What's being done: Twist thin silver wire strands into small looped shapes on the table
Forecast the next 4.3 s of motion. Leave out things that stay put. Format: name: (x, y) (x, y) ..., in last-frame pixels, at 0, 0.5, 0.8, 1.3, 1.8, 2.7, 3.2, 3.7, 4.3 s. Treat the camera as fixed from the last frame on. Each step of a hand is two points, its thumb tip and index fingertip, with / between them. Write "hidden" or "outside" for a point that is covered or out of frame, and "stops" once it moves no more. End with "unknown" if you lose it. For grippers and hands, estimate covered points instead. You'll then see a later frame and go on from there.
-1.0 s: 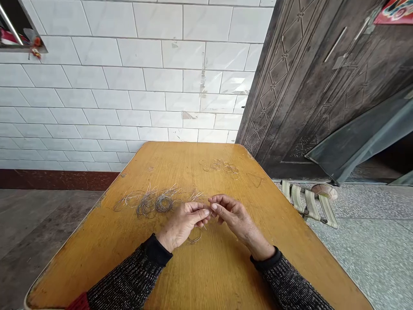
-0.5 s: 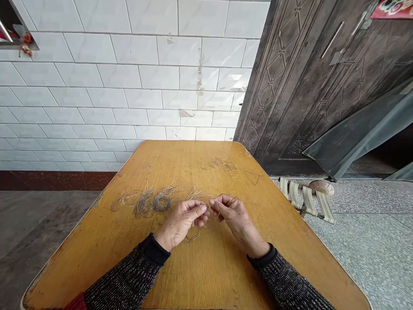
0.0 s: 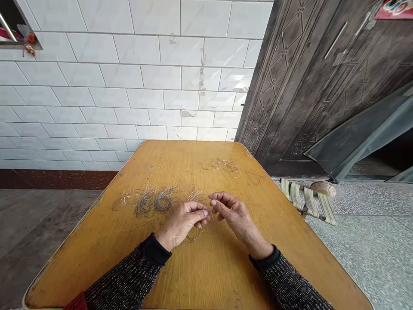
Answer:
thin silver wire strand: (210, 209) (212, 212) (212, 213) (216, 217) (205, 210) stops
left hand: (209, 212)/(211, 215) (212, 211)/(212, 218) (210, 215)/(213, 217) (213, 218)/(214, 222) (205, 204)/(206, 209) (204, 203)/(204, 207) (206, 204)/(206, 210) (203, 202)/(202, 210) (205, 207)/(207, 214)
right hand: (212, 202)/(210, 200) (212, 202)/(211, 206) (211, 202)/(211, 208) (212, 202)/(212, 208) (207, 210)/(210, 215) (211, 211)/(206, 215) (210, 209)/(204, 213) (207, 211)/(205, 216) (210, 203)/(211, 208)

